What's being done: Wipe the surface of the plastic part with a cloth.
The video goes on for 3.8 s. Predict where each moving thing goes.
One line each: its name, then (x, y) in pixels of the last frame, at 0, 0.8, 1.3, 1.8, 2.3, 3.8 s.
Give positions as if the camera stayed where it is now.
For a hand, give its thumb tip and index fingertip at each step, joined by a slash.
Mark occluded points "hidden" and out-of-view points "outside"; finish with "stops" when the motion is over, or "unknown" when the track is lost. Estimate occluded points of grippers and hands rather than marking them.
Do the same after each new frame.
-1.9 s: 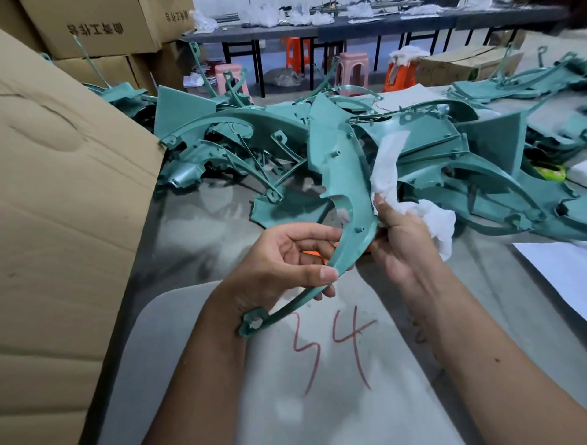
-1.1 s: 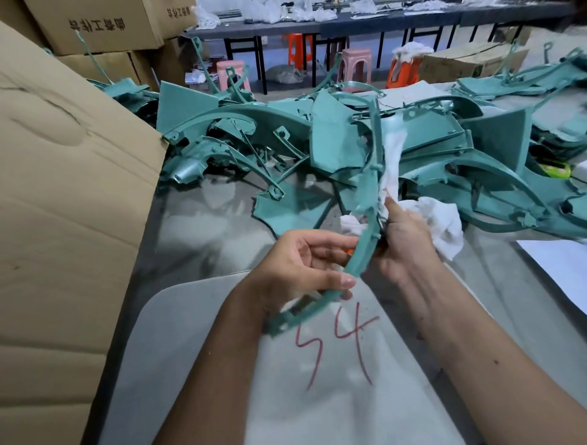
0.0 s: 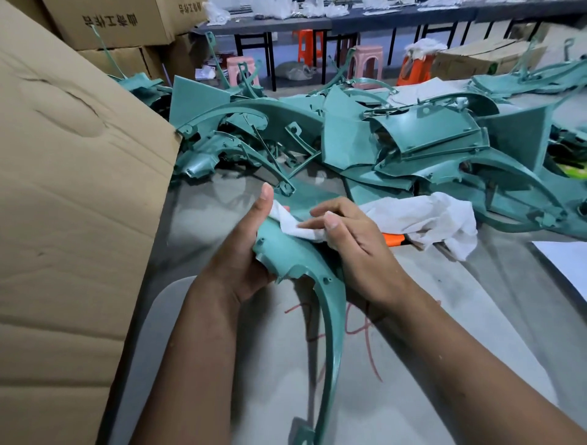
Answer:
teal plastic part with curved arm: (301, 255) (293, 236) (279, 221) (223, 207) (259, 173) (265, 204)
white cloth: (417, 220) (333, 194) (312, 214) (315, 222) (368, 185) (295, 239)
left hand: (276, 188)/(306, 211) (269, 227)/(280, 215) (272, 213)/(276, 196) (198, 215)/(202, 203) (183, 193)/(181, 170) (231, 185)/(226, 179)
right hand: (323, 217)/(304, 221) (360, 184)/(338, 192) (317, 219)/(312, 199) (320, 229)/(316, 241) (369, 232)/(368, 219) (313, 248)/(307, 229)

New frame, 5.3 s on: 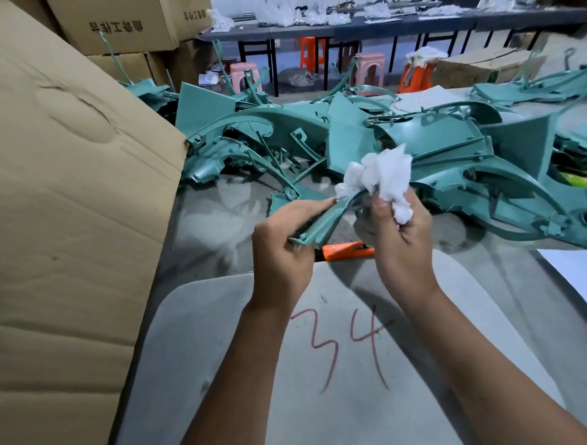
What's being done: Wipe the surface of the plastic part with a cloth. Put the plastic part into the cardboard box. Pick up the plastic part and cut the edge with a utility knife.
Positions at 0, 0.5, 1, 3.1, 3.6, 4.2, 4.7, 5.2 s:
teal plastic part with curved arm: (323, 223) (301, 233) (282, 200) hidden hidden hidden hidden hidden
white cloth: (381, 179) (332, 211) (326, 256) (304, 356) stops
teal plastic part with curved arm: (295, 199) (295, 199) (295, 199) (295, 199) (295, 199) (312, 198) (329, 141) (309, 164)
left hand: (318, 220)/(334, 199) (308, 213)/(308, 204) (278, 211)/(282, 209) unknown
right hand: (378, 185)/(364, 186) (343, 220)/(328, 198) (351, 233)/(343, 241) unknown

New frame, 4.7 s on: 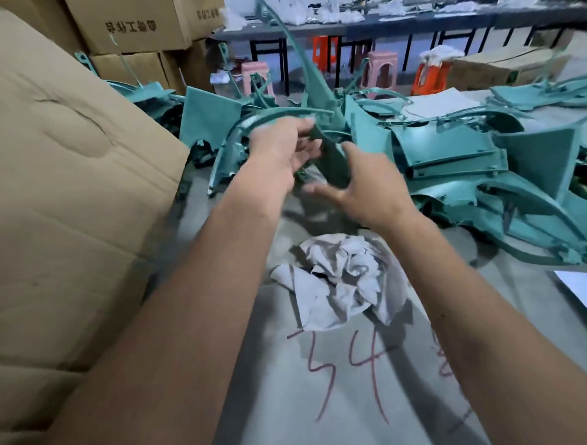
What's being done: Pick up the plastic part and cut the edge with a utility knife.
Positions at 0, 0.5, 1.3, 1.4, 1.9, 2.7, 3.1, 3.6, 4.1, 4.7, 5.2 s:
teal plastic part with curved arm: (328, 158) (306, 184) (295, 161) (293, 181) (278, 237) (192, 244) (276, 253) (275, 263) (289, 268) (273, 257) (281, 261)
orange utility knife: (335, 276) (335, 276) (335, 276) (341, 269) (374, 218) (368, 225) (363, 234) (354, 248) (352, 247) (353, 234) (336, 258)
left hand: (312, 129)/(309, 130) (284, 154)/(302, 169) (263, 140)/(277, 147) (259, 163)/(270, 168) (239, 217)/(251, 208) (226, 230)/(236, 236) (235, 211)/(259, 232) (243, 212)/(262, 234) (259, 213)/(271, 243) (253, 215)/(268, 241) (257, 217)/(278, 245)
right hand: (303, 183)/(333, 165) (337, 176)/(334, 179) (308, 221)/(302, 242) (329, 247)/(339, 245) (386, 212)/(384, 236) (364, 225)/(370, 242) (356, 228)/(367, 254) (344, 239)/(363, 266) (336, 242)/(357, 266) (341, 226)/(357, 256) (324, 249)/(348, 272)

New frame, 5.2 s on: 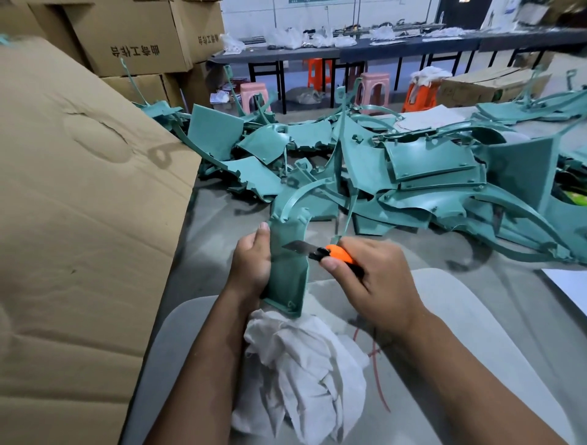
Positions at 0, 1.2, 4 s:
teal plastic part with curved arm: (287, 260) (293, 271) hidden
orange utility knife: (338, 255) (348, 234) (338, 235)
left hand: (262, 223)/(282, 249) (280, 222)/(302, 246) unknown
right hand: (326, 247)/(349, 269) (342, 228)/(349, 260) (332, 236)/(346, 256)

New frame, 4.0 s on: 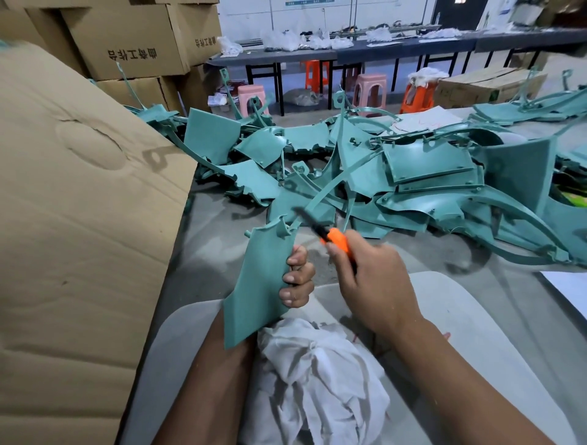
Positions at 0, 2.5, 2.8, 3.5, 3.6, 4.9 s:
orange utility knife: (337, 240) (345, 241) (384, 221) (363, 226) (398, 213) (331, 258)
right hand: (330, 241)/(344, 261) (338, 244)/(348, 257) (379, 222)/(389, 242) (356, 227)/(363, 246) (394, 213)/(400, 232) (325, 249)/(323, 277)

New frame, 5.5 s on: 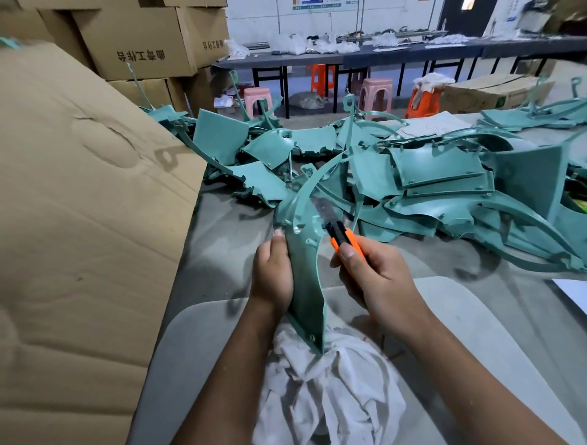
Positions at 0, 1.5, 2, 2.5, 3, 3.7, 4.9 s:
teal plastic part with curved arm: (305, 271) (283, 263) (262, 249) (301, 190) (294, 205) (289, 216) (317, 231)
orange utility knife: (346, 243) (351, 268) (335, 272) (363, 241) (358, 242) (417, 220) (376, 244)
left hand: (282, 225)/(296, 252) (241, 225)/(256, 247) (207, 230)/(226, 243) (265, 207)/(264, 193) (264, 212)/(264, 207) (256, 222)/(259, 217) (277, 216)/(287, 213)
right hand: (344, 244)/(338, 269) (335, 263)/(361, 286) (326, 272)/(320, 268) (356, 240)/(360, 253) (351, 241)/(363, 258) (408, 217)/(415, 242) (343, 256)/(374, 262)

